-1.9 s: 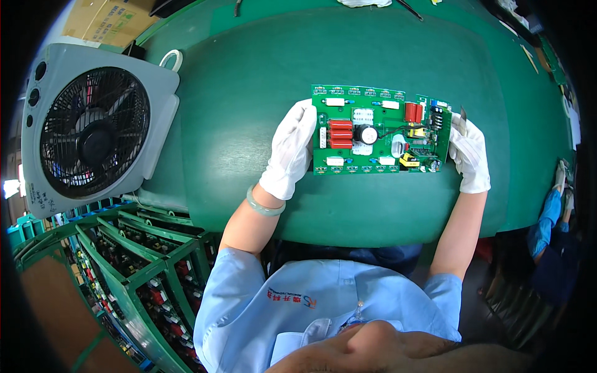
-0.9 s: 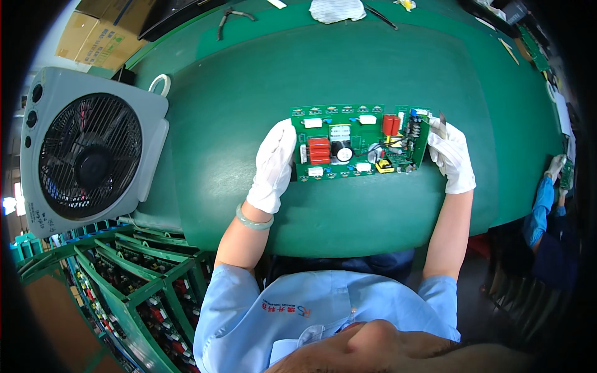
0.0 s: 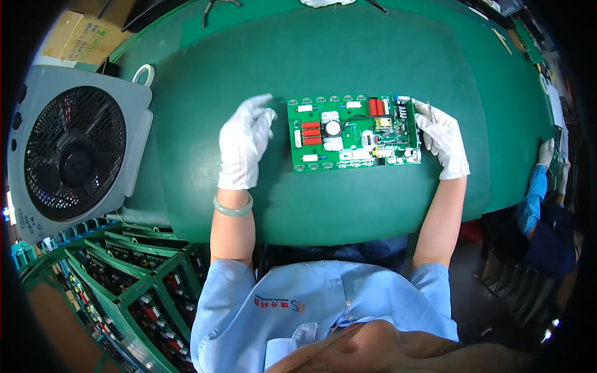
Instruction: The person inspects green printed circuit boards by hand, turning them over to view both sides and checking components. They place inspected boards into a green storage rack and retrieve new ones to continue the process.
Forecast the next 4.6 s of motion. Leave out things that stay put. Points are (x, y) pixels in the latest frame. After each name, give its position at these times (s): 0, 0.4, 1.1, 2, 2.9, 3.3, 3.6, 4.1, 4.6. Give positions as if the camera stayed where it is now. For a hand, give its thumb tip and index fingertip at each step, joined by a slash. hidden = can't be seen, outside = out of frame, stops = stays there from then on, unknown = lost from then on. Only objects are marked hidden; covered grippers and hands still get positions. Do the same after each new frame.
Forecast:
green circuit board: (354, 132) (391, 157) (367, 155) (378, 173) (383, 171) (406, 202) (403, 202) (406, 202) (403, 193)
small blade with taped handle: (428, 110) (461, 126) hidden (337, 224) hidden hidden (382, 225) (387, 227) (388, 254)
left hand: (274, 118)/(272, 100) (326, 180)/(348, 155) (318, 180)/(347, 143) (317, 190)/(346, 164) (337, 190)/(359, 165) (356, 240)/(383, 203) (353, 241)/(378, 198) (352, 244)/(381, 203) (356, 230)/(374, 188)
right hand: (418, 115)/(414, 104) (457, 129)/(443, 121) (342, 235)/(341, 205) (346, 221)/(341, 192) (391, 209)/(395, 186) (384, 238)/(399, 231) (378, 231)/(389, 227) (379, 234)/(391, 228) (377, 244)/(382, 232)

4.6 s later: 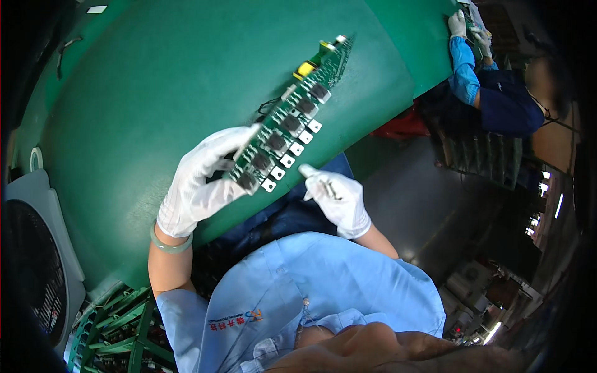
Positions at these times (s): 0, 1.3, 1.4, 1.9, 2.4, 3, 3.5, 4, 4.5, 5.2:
green circuit board: (289, 114) (256, 132) (257, 136) (266, 141) (263, 137) (257, 137) (270, 130) (270, 133) (268, 133) (277, 133)
small blade with taped handle: (328, 189) (292, 222) (288, 225) (272, 215) (290, 203) (332, 162) (362, 131) (354, 139) (344, 144) (332, 149)
left hand: (255, 187)/(254, 128) (218, 159)/(200, 132) (217, 166)/(199, 143) (216, 169)/(199, 146) (217, 171)/(199, 143) (215, 167)/(195, 142) (226, 168)/(204, 146) (226, 171)/(204, 149) (229, 170)/(207, 150) (236, 170)/(214, 150)
right hand: (309, 185)/(308, 170) (307, 198)/(300, 183) (278, 210)/(264, 176) (280, 200)/(259, 167) (298, 187)/(282, 160) (344, 160)/(340, 135) (361, 142)/(364, 121) (347, 140)/(350, 127) (337, 145)/(341, 133) (325, 155)/(331, 136)

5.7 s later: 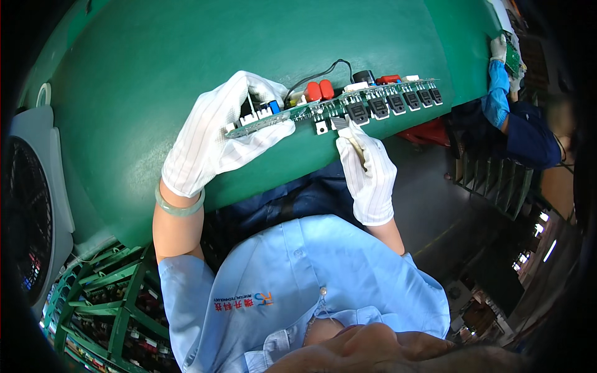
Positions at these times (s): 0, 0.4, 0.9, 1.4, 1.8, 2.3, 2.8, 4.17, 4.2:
green circuit board: (336, 103) (336, 103) (335, 102) (335, 102) (334, 102) (334, 100) (335, 100) (313, 79) (311, 80)
small blade with taped handle: (348, 136) (353, 133) (353, 133) (347, 134) (358, 140) (353, 143) (347, 139) (404, 79) (404, 78)
left hand: (284, 130)/(268, 104) (283, 130)/(267, 103) (281, 129)/(267, 103) (281, 128)/(267, 102) (283, 129)/(265, 103) (283, 129)/(265, 102) (281, 131)/(263, 105) (273, 102)/(259, 80) (273, 101)/(259, 79)
right hand: (350, 145)/(354, 129) (351, 142)/(355, 129) (349, 142)/(352, 132) (345, 145)/(348, 133) (358, 149)/(362, 136) (353, 152)/(357, 141) (348, 149)/(352, 136) (393, 85)/(390, 75) (387, 84)/(385, 76)

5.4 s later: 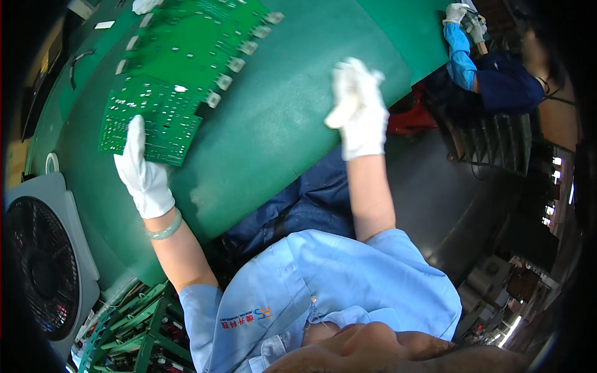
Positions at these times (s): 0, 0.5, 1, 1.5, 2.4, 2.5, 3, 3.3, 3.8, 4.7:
green circuit board: (182, 75) (260, 125) (260, 124) (260, 124) (259, 125) stops
small blade with taped handle: (338, 114) hidden hidden hidden hidden (391, 115) hidden hidden hidden hidden
left hand: (149, 125)/(133, 105) (221, 130)/(213, 112) (211, 131)/(205, 109) (209, 132)/(203, 106) (216, 129)/(214, 114) (216, 130)/(214, 113) (221, 130)/(218, 110) (228, 131)/(220, 111) stops
right hand: (368, 76)/(359, 65) (368, 137)/(366, 120) (331, 138)/(321, 125) (332, 140)/(322, 130) (376, 122)/(390, 125) (375, 119)/(383, 106) (293, 149)/(276, 138) stops

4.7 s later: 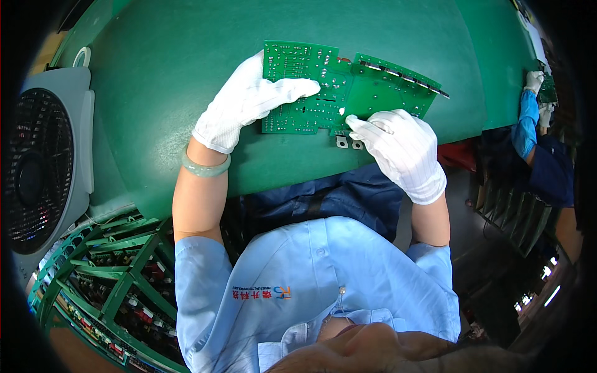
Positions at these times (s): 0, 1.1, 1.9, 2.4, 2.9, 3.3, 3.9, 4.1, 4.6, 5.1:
green circuit board: (348, 91) (348, 91) (346, 92) (347, 91) (347, 90) (346, 88) (344, 92) (342, 91) (349, 101) (348, 108)
left hand: (313, 91)/(309, 64) (312, 86)/(310, 69) (312, 87)/(311, 70) (307, 83)/(309, 65) (306, 81)/(306, 61) (307, 80)/(306, 58) (307, 76)/(308, 67) (304, 70)/(308, 57) (296, 73)/(306, 64) (294, 79)/(305, 67)
right hand: (371, 140)/(358, 122) (366, 134)/(356, 116) (360, 139)/(349, 121) (365, 135)/(360, 119) (364, 133)/(358, 116) (365, 137)/(354, 114) (403, 121)/(415, 123) (445, 109)/(441, 126) (443, 97)/(439, 80) (437, 100)/(437, 84)

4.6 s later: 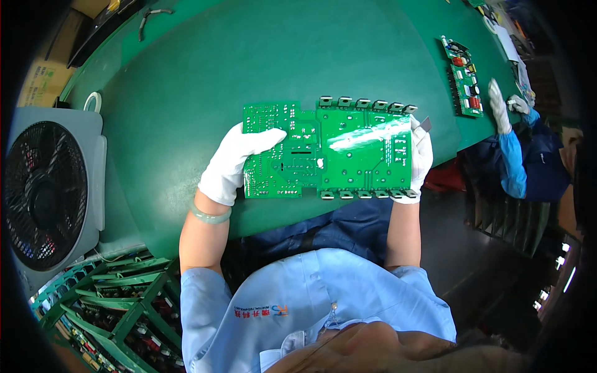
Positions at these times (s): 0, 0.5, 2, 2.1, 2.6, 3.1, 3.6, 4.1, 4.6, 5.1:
green circuit board: (326, 150) (327, 156) (213, 52) (227, 57) (299, 107) (307, 135) (310, 136) (314, 136) stops
small blade with taped handle: (424, 128) (424, 130) hidden hidden (429, 170) (407, 130) (409, 135) (412, 131) stops
left hand: (281, 133)/(288, 123) (279, 138)/(288, 126) (179, 102)/(179, 85) (187, 102)/(190, 84) (239, 119)/(237, 101) (266, 122)/(267, 105) (269, 129)/(264, 99) (232, 106)/(269, 96) (225, 98)/(270, 95) (225, 100)/(270, 97)
right hand: (411, 131)/(407, 115) (406, 134)/(406, 120) (290, 163)/(279, 136) (329, 167)/(333, 137) (418, 164)/(408, 146) (382, 140)/(377, 122) (381, 145)/(376, 127) (389, 137)/(386, 121) (394, 134)/(387, 119) (394, 134)/(387, 118)

